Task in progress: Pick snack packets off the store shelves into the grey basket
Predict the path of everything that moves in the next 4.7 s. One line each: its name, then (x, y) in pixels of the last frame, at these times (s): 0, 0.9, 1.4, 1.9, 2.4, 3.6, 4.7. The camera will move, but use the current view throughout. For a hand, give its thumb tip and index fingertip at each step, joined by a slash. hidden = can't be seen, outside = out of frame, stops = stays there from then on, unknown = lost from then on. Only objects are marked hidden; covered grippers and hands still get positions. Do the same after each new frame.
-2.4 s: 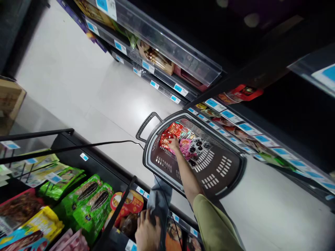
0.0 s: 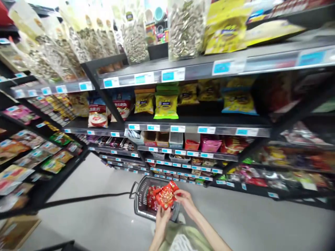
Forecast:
red snack packet: (164, 199) (173, 188) (181, 192) (181, 189) (178, 189) hidden (175, 156)
red snack packet: (171, 189) (191, 188) (201, 211) (197, 231) (195, 224) (199, 224) (206, 231)
left hand: (170, 207)/(165, 202) (173, 195)/(171, 191) (182, 196)/(181, 192) (182, 187)/(177, 178) (179, 187)/(174, 179) unknown
right hand: (176, 197)/(175, 194) (200, 187)/(199, 182) (191, 187)/(189, 185) (179, 204)/(175, 204) (182, 197)/(179, 195) (190, 195)/(185, 195) (200, 207)/(198, 214)

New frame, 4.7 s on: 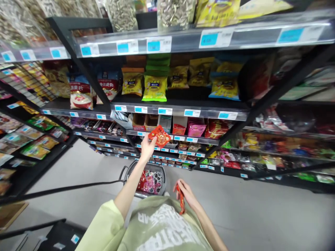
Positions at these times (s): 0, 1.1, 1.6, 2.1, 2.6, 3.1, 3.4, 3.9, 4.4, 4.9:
red snack packet: (160, 137) hidden (180, 122) (180, 126) stops
red snack packet: (181, 198) (191, 193) (190, 192) (193, 198) (193, 162) (188, 158) (189, 158) (198, 165) (189, 161) (189, 163)
right hand: (178, 180)/(176, 186) (198, 180)/(192, 185) (196, 178)/(192, 182) (194, 195)/(193, 186) (199, 157)/(197, 156) (192, 159)/(190, 158) (193, 160)/(191, 159) (205, 167)/(203, 164) (196, 163)/(193, 162) (193, 161)/(198, 155)

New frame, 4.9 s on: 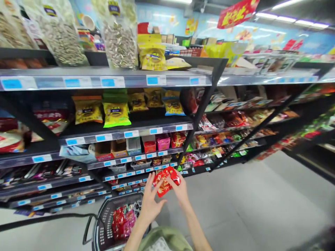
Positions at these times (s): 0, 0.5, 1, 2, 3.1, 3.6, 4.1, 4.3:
red snack packet: (166, 181) (160, 188) (156, 190) (157, 191) (151, 142) (149, 143) (150, 149) (150, 150)
left hand: (162, 194)/(161, 179) (154, 191)/(156, 189) (147, 191)/(145, 185) (151, 197)/(150, 186) (144, 224)/(147, 219) (140, 228)/(143, 224) (140, 232)/(144, 227) (140, 234)/(143, 228)
right hand: (168, 177)/(171, 169) (168, 180)/(168, 176) (164, 184)/(162, 181) (163, 191)/(163, 183) (155, 144)/(150, 141) (155, 141)/(152, 139) (147, 144)/(149, 143) (146, 145)/(148, 143)

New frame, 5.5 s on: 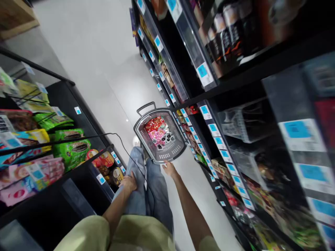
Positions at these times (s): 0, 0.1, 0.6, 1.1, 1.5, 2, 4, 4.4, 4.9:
left hand: (139, 185)/(133, 172) (134, 183)/(130, 169) (135, 168)/(129, 159) (131, 164)/(128, 155) (129, 163)/(125, 154) (129, 163)/(126, 155) (132, 170)/(127, 163) stops
right hand: (163, 166)/(162, 162) (162, 161)/(162, 157) (160, 151)/(160, 145) (158, 149)/(161, 144) (158, 149)/(159, 145) (157, 151)/(156, 148) (146, 151)/(147, 149) stops

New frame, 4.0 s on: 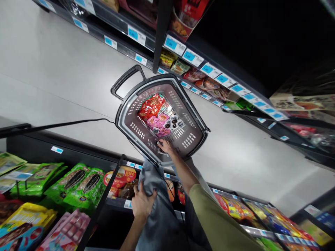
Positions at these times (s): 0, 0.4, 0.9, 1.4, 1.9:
small white packet with dark round snack: (160, 146) (157, 147) (153, 141) (151, 144) (155, 142)
right hand: (158, 145)/(158, 141) (158, 145)/(156, 143) (155, 145)/(154, 143) (154, 143)/(152, 143) (156, 147)/(152, 146)

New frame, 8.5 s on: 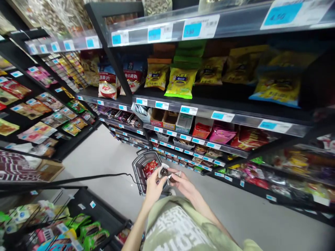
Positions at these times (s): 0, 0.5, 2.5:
small white packet with dark round snack: (163, 172) (161, 172) (121, 199)
small white packet with dark round snack: (172, 179) (176, 175) (163, 142)
left hand: (165, 177)/(163, 166) (158, 171)/(154, 166) (125, 197)/(124, 193)
right hand: (172, 175)/(170, 170) (179, 173)/(177, 167) (165, 146)/(165, 144)

